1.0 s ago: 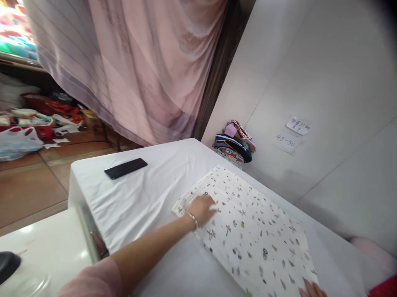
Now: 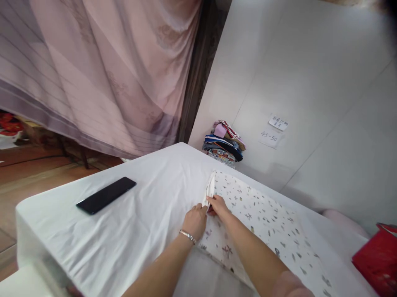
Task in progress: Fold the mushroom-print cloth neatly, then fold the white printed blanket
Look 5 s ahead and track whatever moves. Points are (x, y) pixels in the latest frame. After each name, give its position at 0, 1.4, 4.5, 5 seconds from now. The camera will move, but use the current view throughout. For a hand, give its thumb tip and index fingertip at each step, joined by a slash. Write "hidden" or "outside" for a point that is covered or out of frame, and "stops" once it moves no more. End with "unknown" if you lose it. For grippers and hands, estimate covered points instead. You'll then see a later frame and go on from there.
white printed muslin blanket: (256, 227) (246, 217) (246, 215) (246, 213)
left hand: (204, 215)/(206, 213) (207, 186)/(209, 183) (215, 171)/(213, 169) unknown
right hand: (206, 197)/(208, 200) (207, 201)/(206, 202) (297, 213)/(296, 214) (254, 198)/(254, 193)

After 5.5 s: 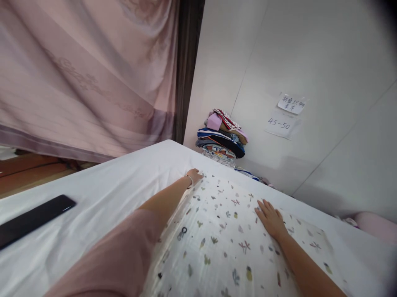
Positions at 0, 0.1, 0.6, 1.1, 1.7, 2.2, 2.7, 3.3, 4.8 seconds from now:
white printed muslin blanket: (243, 231) (244, 231) (245, 241) (241, 241) (239, 239) (237, 238) (237, 237) stops
left hand: (202, 175)/(199, 173) (196, 182)/(195, 177) (168, 219)/(173, 210) (171, 211)/(177, 213) (184, 203)/(185, 199) (183, 199)/(187, 193) (185, 199)/(187, 193) (184, 198)/(187, 194) (184, 204)/(188, 193)
right hand: (258, 211)/(258, 201) (258, 210)/(258, 201) (216, 222)/(214, 219) (189, 214)/(190, 213) (188, 209)/(191, 210) (184, 205)/(183, 202) (205, 211)/(200, 209) (217, 216)/(214, 220) (194, 195)/(194, 201)

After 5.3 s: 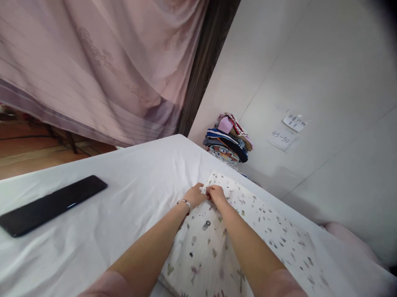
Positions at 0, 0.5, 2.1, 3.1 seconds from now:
white printed muslin blanket: (250, 230) (243, 229) (242, 233) (242, 235)
left hand: (204, 197)/(203, 187) (200, 193)/(202, 184) (199, 192)/(202, 183) (198, 189)/(200, 182)
right hand: (208, 190)/(205, 193) (241, 223)/(239, 214) (291, 248)/(294, 239) (273, 273)/(268, 252)

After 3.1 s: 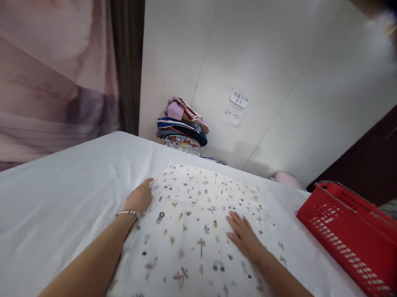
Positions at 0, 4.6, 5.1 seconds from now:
white printed muslin blanket: (205, 213) (234, 272) (222, 234)
left hand: (149, 189)/(152, 180) outside/(149, 279) (168, 190)/(161, 191)

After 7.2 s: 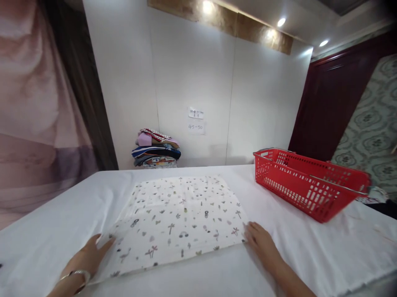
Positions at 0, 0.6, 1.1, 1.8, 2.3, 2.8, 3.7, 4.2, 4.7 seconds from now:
right hand: (247, 234)/(244, 229) (253, 231)/(249, 219) (257, 232)/(256, 222) (259, 228)/(257, 228) (258, 233)/(260, 237) (260, 229)/(259, 228) (260, 235)/(260, 229) stops

